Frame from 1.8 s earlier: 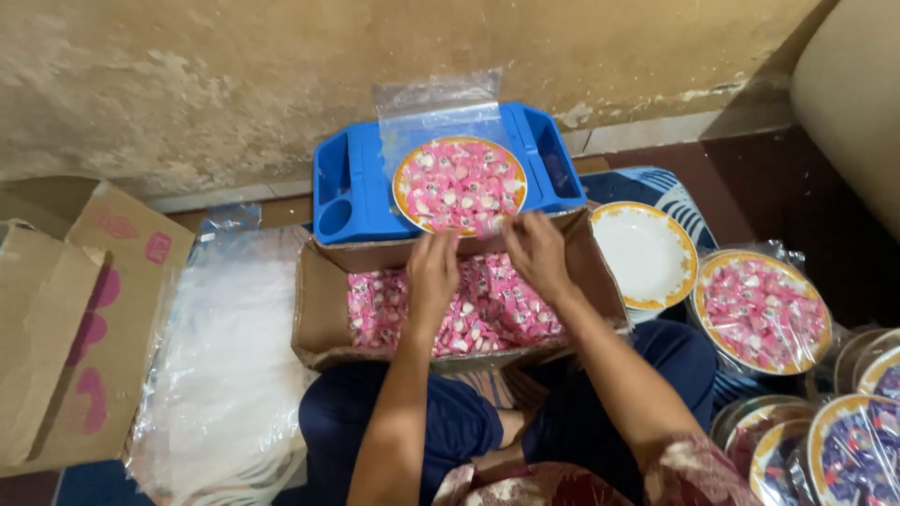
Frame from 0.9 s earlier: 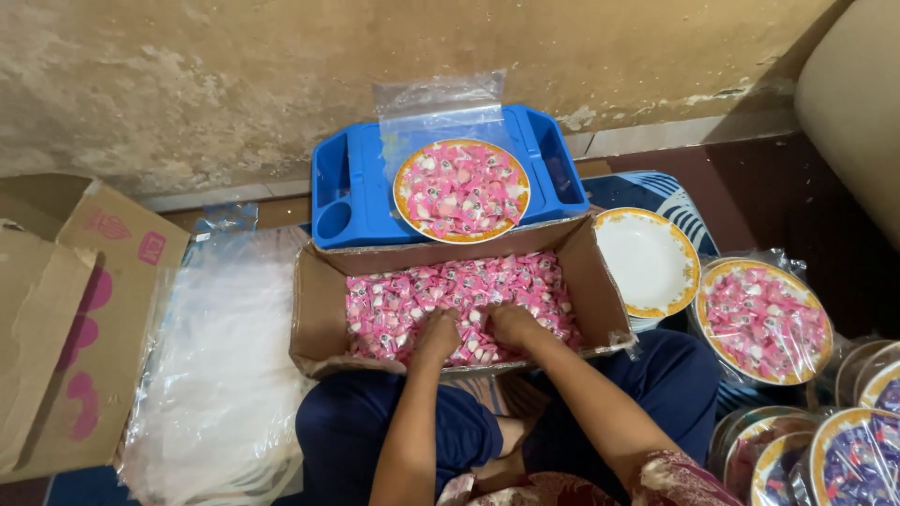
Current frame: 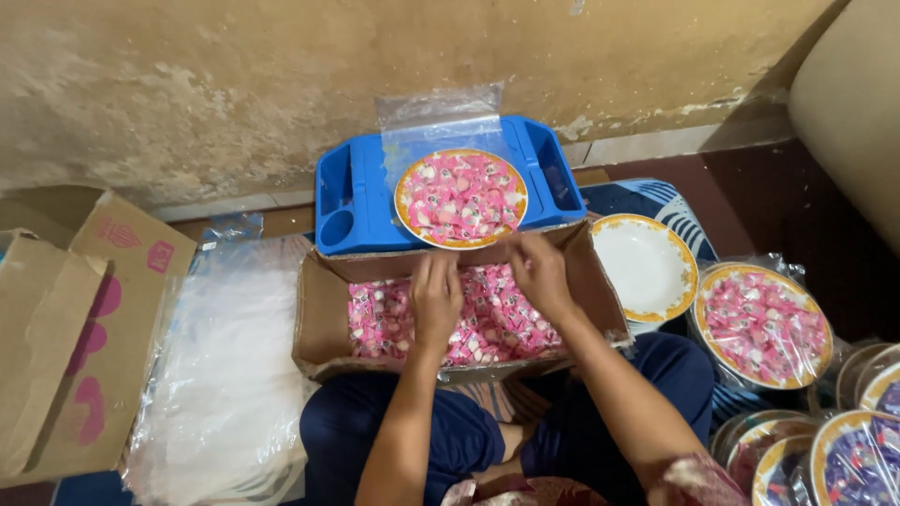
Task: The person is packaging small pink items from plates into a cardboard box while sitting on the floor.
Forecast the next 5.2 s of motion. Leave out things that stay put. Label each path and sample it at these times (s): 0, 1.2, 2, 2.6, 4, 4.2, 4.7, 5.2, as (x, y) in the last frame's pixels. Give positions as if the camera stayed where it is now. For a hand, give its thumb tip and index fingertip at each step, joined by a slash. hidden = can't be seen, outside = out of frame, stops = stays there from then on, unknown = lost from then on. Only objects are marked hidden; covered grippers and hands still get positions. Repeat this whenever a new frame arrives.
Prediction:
left hand: (453, 264)/(457, 260) (420, 185)/(417, 184) (397, 220)/(397, 214) (445, 340)/(444, 329) (452, 322)/(451, 304) (455, 339)/(457, 321) (445, 323)/(453, 312) (431, 257)/(439, 251)
right hand: (506, 249)/(501, 244) (437, 217)/(438, 195) (490, 217)/(479, 219) (503, 336)/(499, 322) (489, 334)/(482, 322) (486, 345)/(479, 326) (490, 317)/(487, 303) (506, 230)/(495, 216)

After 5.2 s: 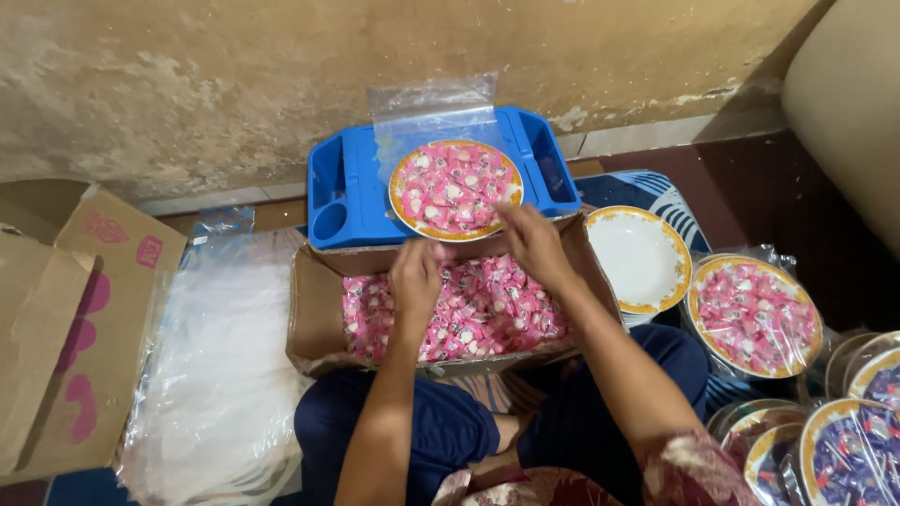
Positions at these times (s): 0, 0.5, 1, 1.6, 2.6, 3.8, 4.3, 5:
orange-rimmed plate of pink candies: (456, 190) (456, 190) (456, 190) (454, 186) (449, 169) (454, 169) (457, 180) (457, 194)
clear plastic bag: (436, 132) (436, 132) (436, 132) (436, 132) (438, 160) (462, 197) (463, 209) (465, 225)
left hand: (428, 251)/(436, 245) (410, 198)/(417, 176) (412, 185)/(412, 182) (400, 193)/(401, 193) (412, 246)/(415, 250) (379, 214)/(371, 205) (411, 207)/(402, 203) (426, 271)/(418, 249)
right hand: (502, 224)/(491, 210) (483, 198)/(474, 180) (442, 212)/(438, 196) (502, 198)/(509, 194) (476, 200)/(490, 200) (543, 193)/(546, 180) (517, 194)/(526, 184) (513, 249)/(514, 229)

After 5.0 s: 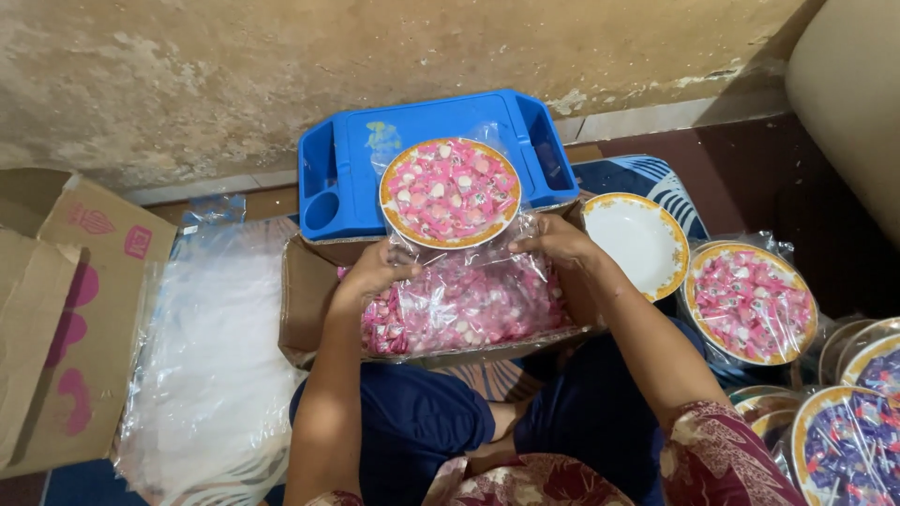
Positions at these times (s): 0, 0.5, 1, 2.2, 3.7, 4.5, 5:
orange-rimmed plate of pink candies: (450, 193) (447, 194) (450, 194) (471, 221) (722, 298) stops
clear plastic bag: (458, 225) (451, 225) (450, 215) (471, 221) (721, 294) stops
left hand: (419, 274)/(410, 250) (398, 253)/(388, 248) (402, 232)/(404, 242) (408, 246)/(417, 235) (699, 289)/(676, 267) (714, 287)/(692, 261) (713, 288)/(701, 262)
right hand: (509, 249)/(509, 228) (520, 232)/(520, 223) (512, 214)/(512, 231) (537, 247)/(552, 217) (807, 294)/(797, 300) (812, 301)/(818, 276) (802, 283)/(815, 263)

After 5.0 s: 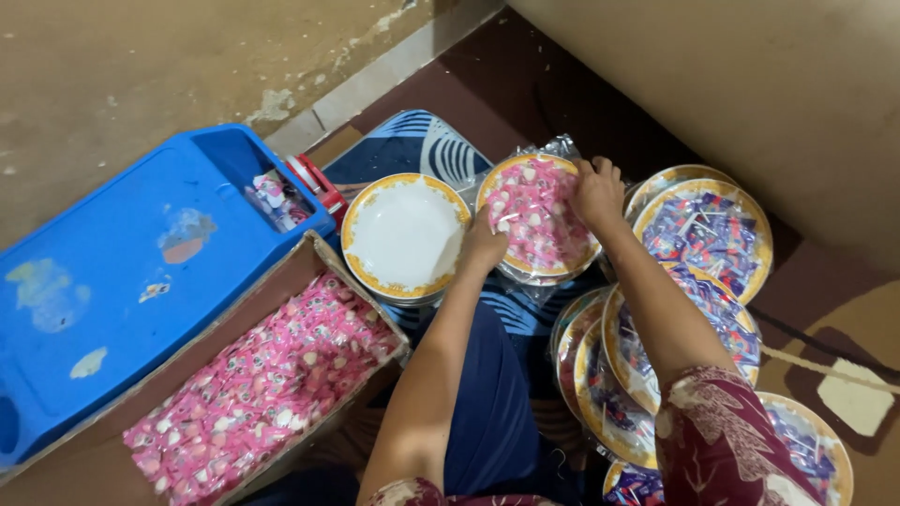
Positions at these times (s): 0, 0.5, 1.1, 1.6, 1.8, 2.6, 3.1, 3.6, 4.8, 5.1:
orange-rimmed plate of pink candies: (540, 215) (557, 208) stops
clear plastic bag: (540, 214) (557, 204) stops
empty white orange-rimmed plate: (405, 236) (405, 229) (413, 228) (382, 191) (276, 212) (126, 292) (136, 297) stops
left hand: (502, 231)/(487, 207) (381, 231)/(354, 211) (374, 228)/(352, 215) (310, 202)/(307, 164) (193, 243)/(149, 193) (58, 348)/(12, 324) (27, 345)/outside outside outside outside
right hand: (572, 187)/(576, 162) (450, 212)/(448, 186) (460, 208)/(458, 182) (444, 166)/(450, 134) (358, 175)/(359, 140) (204, 254)/(181, 236) (163, 256)/(146, 231) outside outside outside

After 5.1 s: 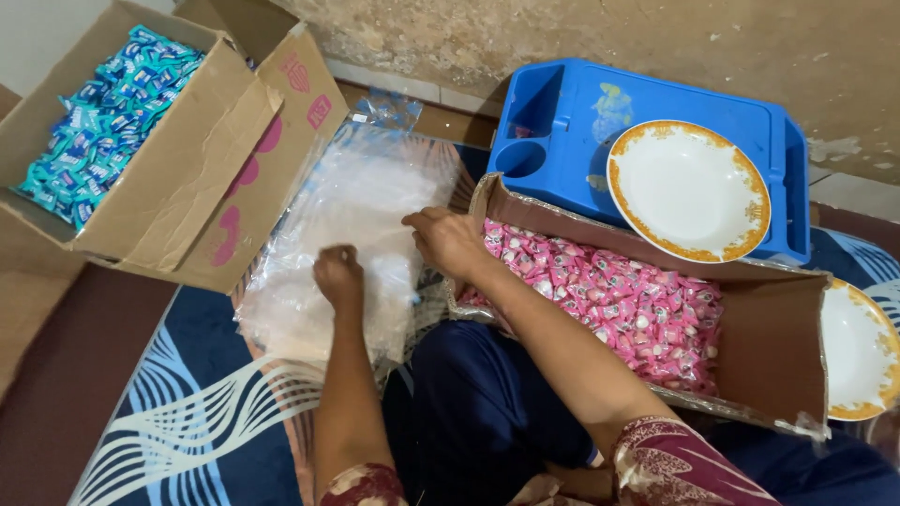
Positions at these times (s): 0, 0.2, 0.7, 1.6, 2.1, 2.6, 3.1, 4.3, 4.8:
clear plastic bag: (354, 250) (357, 255) (379, 217) (687, 171) (745, 212) (776, 225) (738, 98) (716, 204) (668, 148)
left hand: (349, 256)/(353, 254) (325, 219)/(326, 224) (334, 159)/(325, 156) (552, 80)/(523, 64) (624, 209)/(622, 194) (660, 206)/(654, 187) (659, 74)/(655, 50) (631, 207)/(639, 178) (611, 208)/(608, 174)
right hand: (419, 234)/(410, 226) (420, 236)/(406, 219) (434, 253)/(442, 187) (736, 192)/(718, 200) (779, 228)/(786, 207) (822, 236)/(810, 236) (843, 103)/(830, 129) (762, 217)/(754, 186) (723, 152)/(739, 111)

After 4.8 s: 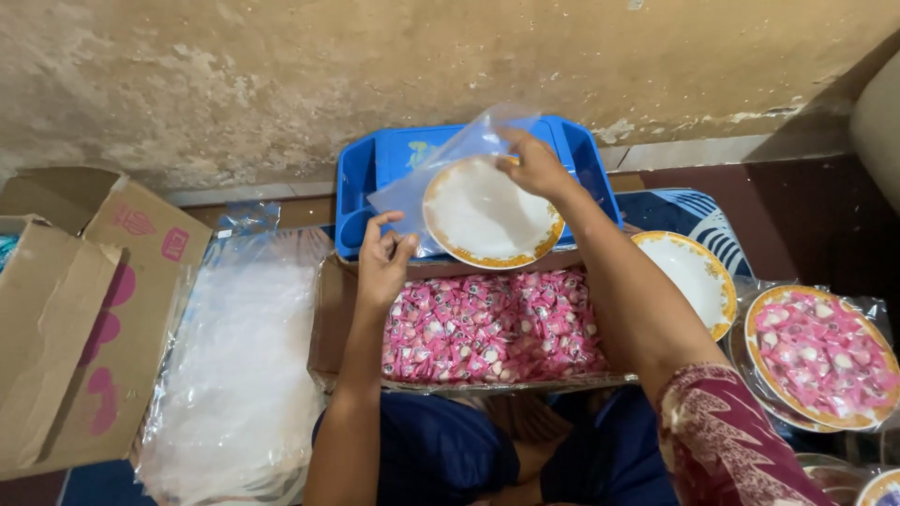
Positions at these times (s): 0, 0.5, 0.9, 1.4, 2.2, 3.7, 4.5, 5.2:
empty white orange-rimmed plate: (494, 211) (494, 211) (494, 211) (494, 211) (494, 211) (571, 345) (517, 289) (507, 216)
clear plastic bag: (453, 176) (429, 138) (428, 178) (450, 197) (492, 192) (504, 198) (520, 164) (520, 164)
left hand: (415, 240)/(401, 215) (423, 243)/(414, 215) (416, 250)/(417, 236) (426, 245)/(427, 234) (425, 231)/(430, 224) (428, 226)/(425, 218) (453, 270)/(449, 240) (428, 221)/(427, 198)
right hand: (493, 165)/(492, 132) (453, 141)/(463, 80) (492, 285)/(480, 242) (478, 266)/(479, 233) (556, 206)/(554, 199) (648, 316)/(635, 281) (592, 266)/(591, 241) (577, 210)/(580, 192)

